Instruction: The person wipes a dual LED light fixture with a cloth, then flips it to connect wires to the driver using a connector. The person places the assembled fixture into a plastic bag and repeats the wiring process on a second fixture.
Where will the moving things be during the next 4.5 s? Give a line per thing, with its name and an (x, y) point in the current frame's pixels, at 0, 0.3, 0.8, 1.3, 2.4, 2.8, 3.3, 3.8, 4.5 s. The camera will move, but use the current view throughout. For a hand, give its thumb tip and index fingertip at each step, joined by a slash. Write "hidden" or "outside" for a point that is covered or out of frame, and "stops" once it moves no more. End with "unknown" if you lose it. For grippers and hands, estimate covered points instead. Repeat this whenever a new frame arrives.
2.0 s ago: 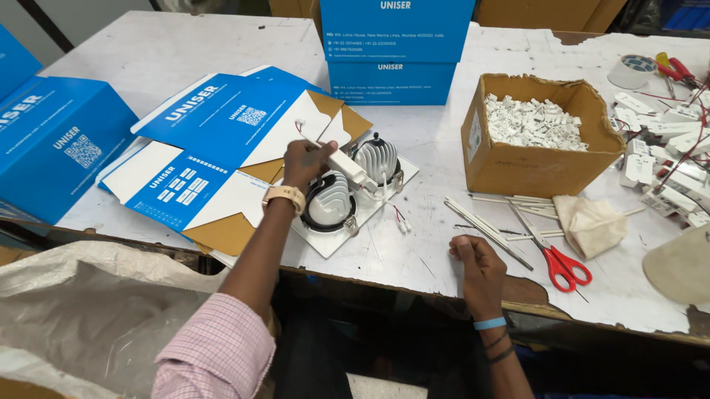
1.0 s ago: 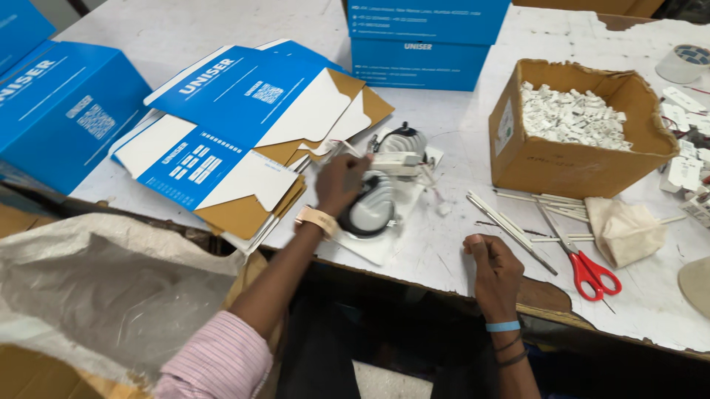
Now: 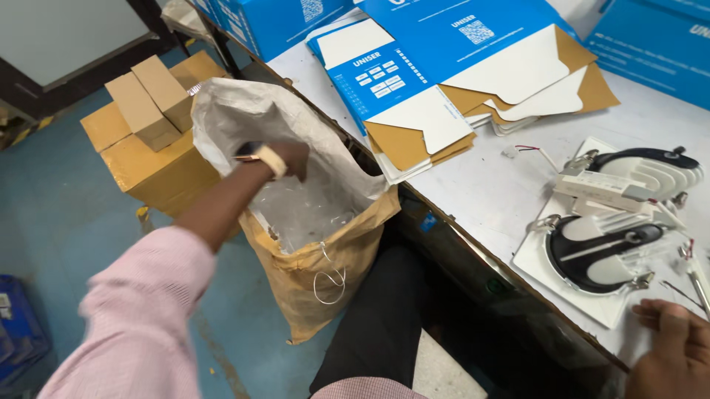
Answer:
clear plastic bag: hidden hidden hidden (323, 140) (586, 286) (516, 288) (493, 260) (440, 227) (418, 247)
left hand: (303, 181)/(294, 174) (353, 202)/(335, 177) (351, 180)/(354, 169) (310, 148)/(313, 127) (494, 356)/(518, 352) (476, 369)/(489, 362) (471, 364)/(482, 336) (395, 223)/(405, 207) (358, 237)/(361, 217)
right hand: (674, 320)/(648, 320) (673, 329)/(653, 326) (659, 314)/(638, 313) (589, 323)/(580, 296) (582, 240)/(600, 203) (594, 246)/(572, 200) (567, 193)/(534, 140) (433, 371)/(415, 337) (586, 206)/(598, 187)

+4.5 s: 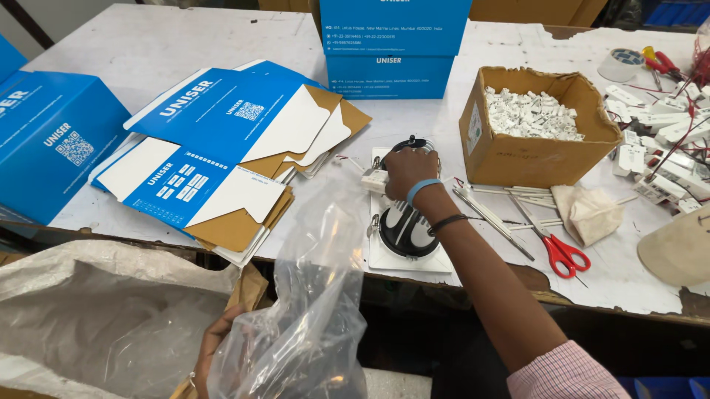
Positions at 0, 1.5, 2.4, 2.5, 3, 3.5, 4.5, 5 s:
dual LED light fixture: (408, 207) (408, 207) (414, 226) (420, 238) (427, 256) (456, 300) (496, 341) (441, 319)
clear plastic bag: (305, 299) (228, 305) (309, 222) (306, 215) (339, 236) (334, 245) (349, 250) (353, 196)
left hand: (243, 330)/(238, 309) (204, 308)/(196, 302) (265, 240)/(247, 233) (267, 237)/(248, 229) (327, 252)/(319, 245) (290, 236)/(287, 238) (386, 274)/(388, 269) (464, 266)/(461, 263)
right hand: (396, 192)/(395, 175) (453, 209)/(469, 175) (433, 294)/(416, 300) (444, 310)/(426, 308) (477, 314)/(454, 289) (542, 339)/(504, 316) (577, 359)/(546, 347) (526, 342)/(501, 332)

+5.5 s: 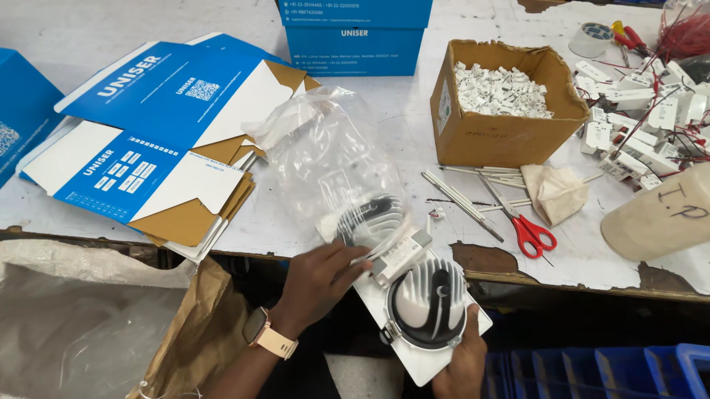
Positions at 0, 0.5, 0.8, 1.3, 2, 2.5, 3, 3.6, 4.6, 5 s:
dual LED light fixture: (402, 272) (394, 266) (393, 262) (385, 251) (366, 242) (363, 232) (364, 224) (351, 227) (348, 218) (338, 213)
clear plastic bag: (338, 172) (343, 167) (347, 162) (346, 160) (326, 176) (324, 163) (351, 183) (338, 197) (338, 213) (330, 214)
left hand: (368, 271)/(364, 248) (347, 298)/(327, 266) (396, 262)/(390, 228) (339, 232)/(330, 223) (366, 227)/(355, 208) (402, 185)/(395, 184) (409, 255)/(402, 252) (439, 227)/(430, 226) (295, 286)/(289, 279) (329, 316)/(321, 315)
right hand: (476, 307)/(448, 290) (467, 301)/(441, 284) (461, 301)/(435, 279) (458, 291)/(428, 271) (422, 286)/(393, 275) (412, 283)/(385, 277) (420, 273)/(395, 265) (387, 273)/(412, 246) (395, 274)/(397, 247) (382, 257)/(387, 233)

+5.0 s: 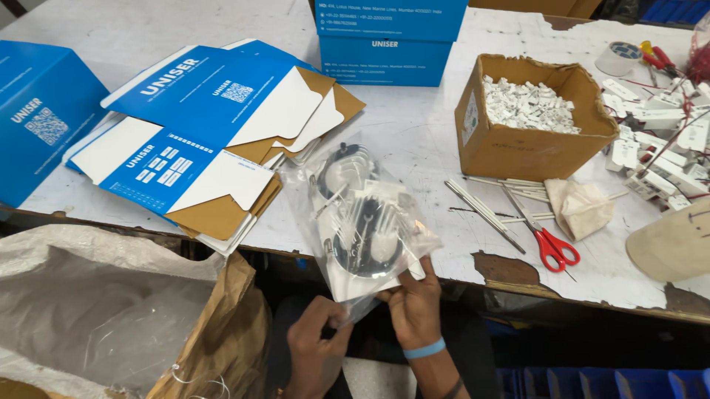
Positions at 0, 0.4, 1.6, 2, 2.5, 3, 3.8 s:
dual LED light fixture: (361, 216) (359, 213) (411, 181) (411, 181) (416, 194) (409, 130) (424, 116)
clear plastic bag: (355, 216) (352, 213) (413, 184) (413, 184) (413, 194) (409, 133) (425, 113)
left hand: (348, 317)/(341, 315) (391, 256)/(398, 228) (388, 253)/(352, 205) (367, 272)/(380, 237) (391, 281)/(388, 229) (378, 238)/(371, 216) (326, 275)/(344, 268)
right hand: (401, 262)/(406, 239) (389, 261)/(391, 250) (459, 240)/(487, 225) (484, 254)/(481, 244) (403, 281)/(435, 227) (400, 177)/(413, 150) (427, 243)/(424, 236)

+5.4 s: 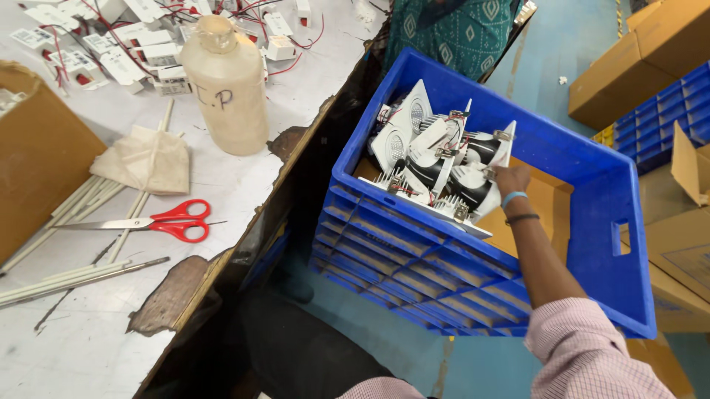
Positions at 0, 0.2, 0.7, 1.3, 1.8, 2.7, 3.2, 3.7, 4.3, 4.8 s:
dual LED light fixture: (483, 172) (505, 168) (461, 95) (113, 351) outside outside outside outside outside outside
white LED driver: hidden hidden (375, 6) outside outside outside outside outside outside outside
white LED driver with grey ends: hidden hidden (383, 169) outside outside outside outside outside outside (20, 397)
right hand: (490, 157)/(502, 172) (525, 155)/(534, 170) (459, 130)/(452, 123) (169, 311)/(119, 286) outside outside (36, 381)/(16, 309) outside/(13, 353) outside (81, 369)/(51, 348)

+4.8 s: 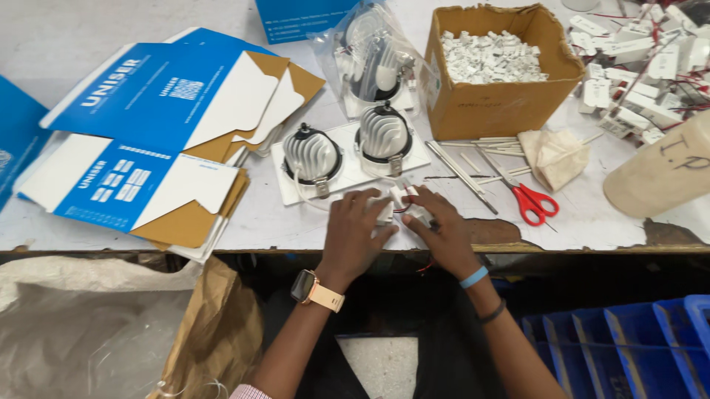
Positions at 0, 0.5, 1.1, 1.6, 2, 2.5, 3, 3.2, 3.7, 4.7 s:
white LED driver: (361, 208) (335, 206) stops
white LED driver with grey ends: (410, 205) (420, 189) (427, 184) stops
short white wire sleeve: hidden hidden (483, 169) (432, 181) (425, 194) (420, 194) (414, 197) (412, 199) (430, 203) (419, 212)
left hand: (394, 225)/(388, 200) (393, 217)/(392, 209) (390, 220)/(385, 217) (392, 225)/(390, 218) (387, 218)/(388, 214) stops
right hand: (406, 219)/(408, 197) (425, 200)/(420, 178) (474, 166)/(478, 163) (428, 192)/(427, 181) (425, 196)/(420, 191) (424, 197)/(422, 188) (418, 199)/(414, 191) (415, 200)/(412, 195) (437, 198)/(428, 202) (422, 210)/(416, 210)

